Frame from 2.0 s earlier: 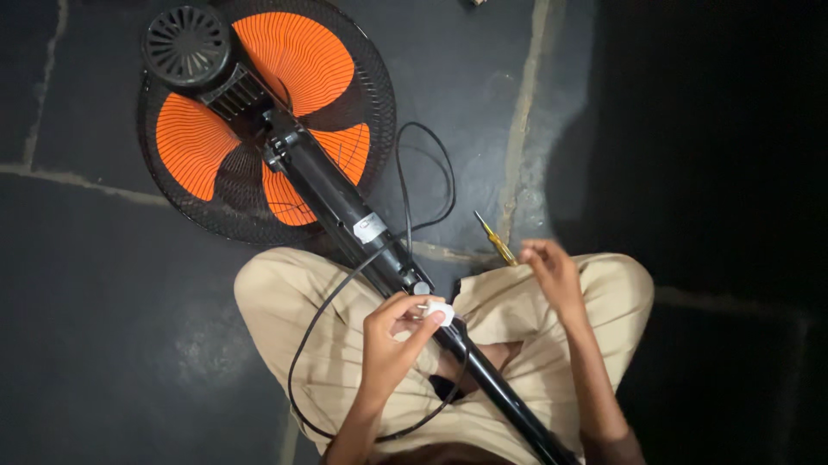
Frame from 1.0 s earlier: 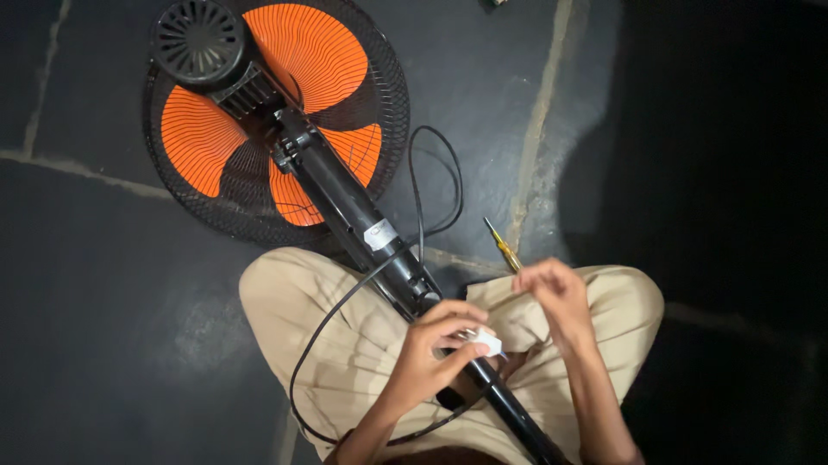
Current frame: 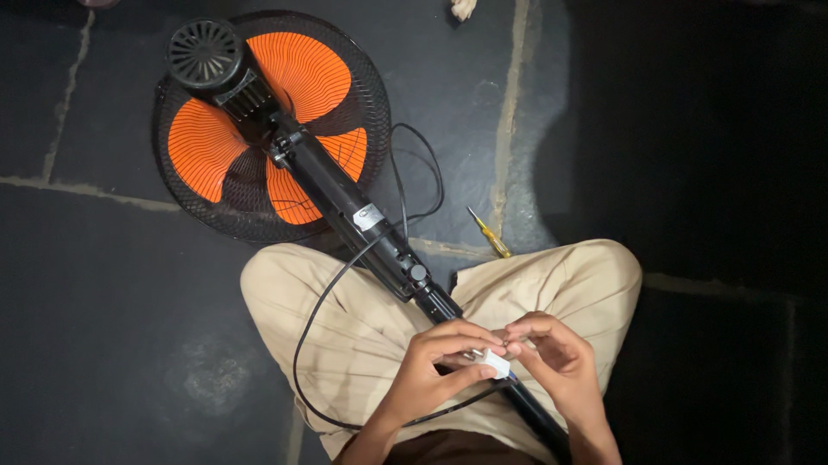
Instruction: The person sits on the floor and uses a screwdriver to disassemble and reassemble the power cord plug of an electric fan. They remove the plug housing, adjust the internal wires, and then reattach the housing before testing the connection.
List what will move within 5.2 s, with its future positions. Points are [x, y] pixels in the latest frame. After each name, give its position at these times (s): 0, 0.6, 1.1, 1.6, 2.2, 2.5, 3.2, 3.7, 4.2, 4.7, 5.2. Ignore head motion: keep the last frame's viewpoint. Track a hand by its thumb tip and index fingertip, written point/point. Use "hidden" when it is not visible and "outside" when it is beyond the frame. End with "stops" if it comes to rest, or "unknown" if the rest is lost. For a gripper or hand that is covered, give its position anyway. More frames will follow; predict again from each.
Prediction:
white plug on black power cord: [495, 364] [502, 362] [509, 58] [477, 174] [476, 172] stops
small metal screw: [505, 342] [508, 344] hidden hidden hidden hidden [508, 320] [503, 320] hidden hidden hidden
left hand: [490, 370]/[500, 347] [492, 369]/[498, 349] [496, 93]/[498, 60] [480, 175]/[479, 167] [477, 167]/[474, 149] [533, 199]/[533, 185] [500, 325]/[499, 316] [493, 321]/[489, 319] [492, 307]/[492, 301] [489, 305]/[491, 302] [496, 307]/[491, 298]
right hand: [514, 348]/[510, 335] [517, 346]/[518, 345] [587, 298]/[584, 293] [566, 275]/[561, 275] [562, 271]/[559, 271] [566, 276]/[560, 275] [512, 323]/[506, 325] [507, 322]/[508, 318] [501, 312]/[503, 306] stops

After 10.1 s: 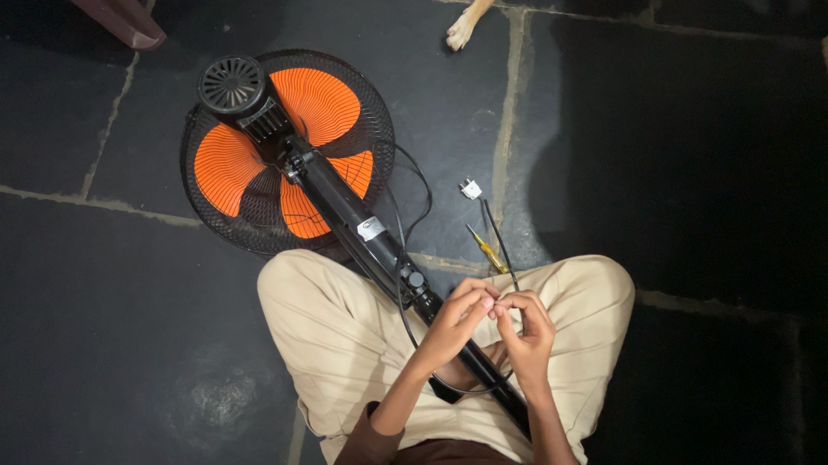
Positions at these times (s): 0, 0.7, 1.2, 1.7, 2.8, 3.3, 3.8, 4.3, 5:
left hand: [489, 301]/[498, 300] [490, 302]/[499, 305] [491, 302]/[498, 305] [491, 301]/[500, 304] [490, 309]/[495, 313] [492, 298]/[488, 298] [525, 218]/[527, 220] [507, 219]/[512, 219] [480, 186]/[467, 183]
right hand: [497, 309]/[499, 305] [499, 309]/[500, 305] [498, 310]/[500, 305] [497, 310]/[499, 308] [497, 311]/[500, 307] [522, 300]/[520, 301] [544, 292]/[540, 281] [548, 289]/[543, 279] [554, 292]/[544, 289]

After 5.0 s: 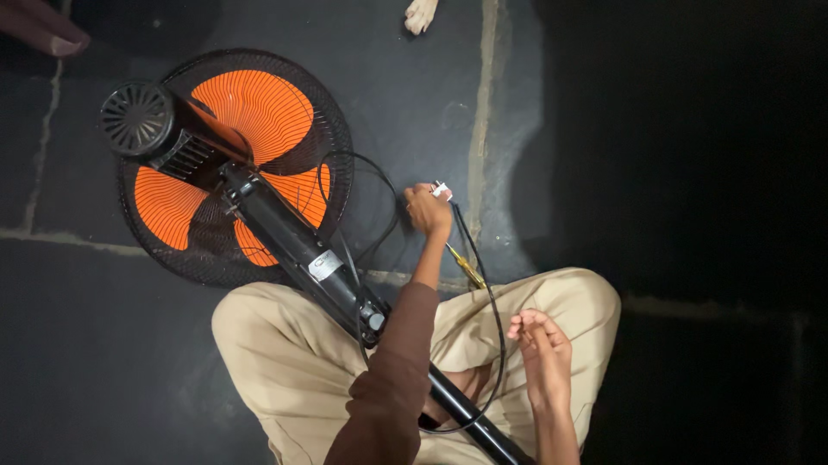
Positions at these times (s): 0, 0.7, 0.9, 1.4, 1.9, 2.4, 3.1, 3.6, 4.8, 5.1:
white plug on black power cord: [442, 192] [480, 271] [440, 384] [438, 437] [440, 457] [424, 432] [426, 442] [426, 443] [456, 461] [467, 451]
left hand: [448, 191]/[434, 189] [483, 282]/[481, 258] [455, 384]/[446, 357] [434, 445]/[427, 421] [429, 460]/[433, 438] [422, 435]/[425, 415] [418, 424]/[441, 419] [420, 427]/[440, 420] outside/[440, 458] outside/[448, 447]
right hand: [529, 318]/[519, 314] [536, 327]/[523, 323] [514, 365]/[511, 352] [448, 443]/[456, 415] [449, 464]/[460, 438] [458, 454]/[462, 431] outside/[457, 446] [453, 464]/[452, 448] [476, 455]/[472, 429] [490, 429]/[483, 412]

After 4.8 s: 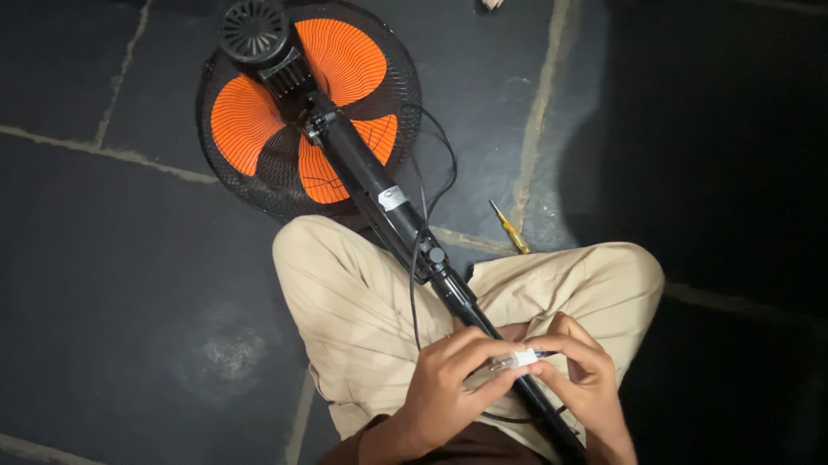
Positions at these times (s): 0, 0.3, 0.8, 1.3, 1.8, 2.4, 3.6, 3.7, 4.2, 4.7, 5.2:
white plug on black power cord: [521, 359] [532, 353] [521, 339] [507, 375] [516, 405] [491, 340] [520, 412] [521, 415] [516, 407] [514, 403] [484, 326]
left hand: [522, 372]/[515, 347] [538, 396]/[528, 336] [510, 351]/[515, 322] [493, 361]/[505, 366] [513, 403]/[513, 422] [486, 348]/[488, 328] [508, 412]/[513, 412] [509, 412]/[514, 413] [505, 407]/[507, 408] [500, 398]/[501, 394] [477, 330]/[482, 317]
right hand: [527, 368]/[526, 346] [540, 350]/[533, 337] [526, 348]/[526, 339] [510, 398]/[521, 362] [600, 329]/[596, 310] [589, 311]/[574, 302] [527, 416]/[527, 401] [523, 417]/[524, 401] [549, 421]/[529, 409] [586, 293]/[575, 291] [555, 214]/[557, 206]

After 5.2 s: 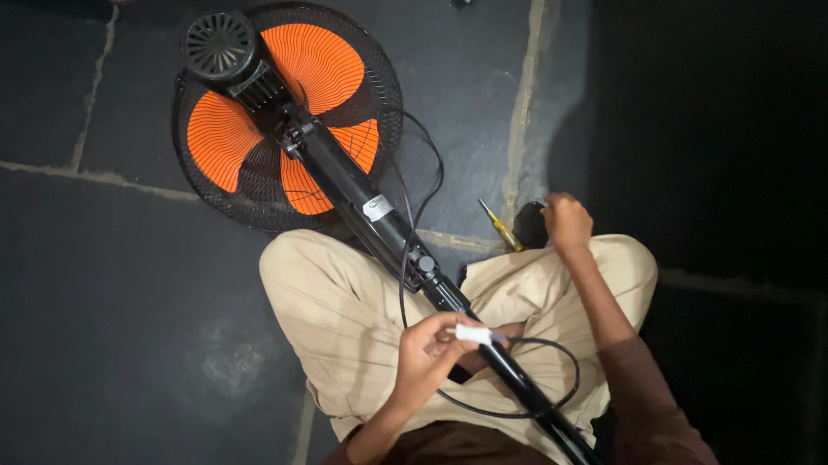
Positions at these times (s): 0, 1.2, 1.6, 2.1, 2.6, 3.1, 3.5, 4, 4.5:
white plug on black power cord: [474, 335] [477, 319] [478, 321] [486, 326] [493, 343] [513, 390] stops
yellow screwdriver: [502, 227] [502, 227] [502, 227] [502, 227] [502, 227] [497, 211] [599, 314] [587, 383] [581, 387]
left hand: [467, 339]/[471, 326] [477, 332]/[482, 323] [478, 337]/[481, 325] [485, 341]/[481, 331] [475, 346]/[479, 332] [507, 391]/[508, 402] [499, 390]/[504, 398] [500, 396]/[509, 407] [505, 401]/[505, 404]
right hand: [544, 207]/[546, 198] [494, 329]/[493, 320] [489, 336]/[490, 324] [491, 337]/[504, 318] [565, 287]/[566, 284] [500, 219]/[510, 206] [644, 319]/[631, 312] [636, 404]/[631, 400] [628, 425]/[623, 409]

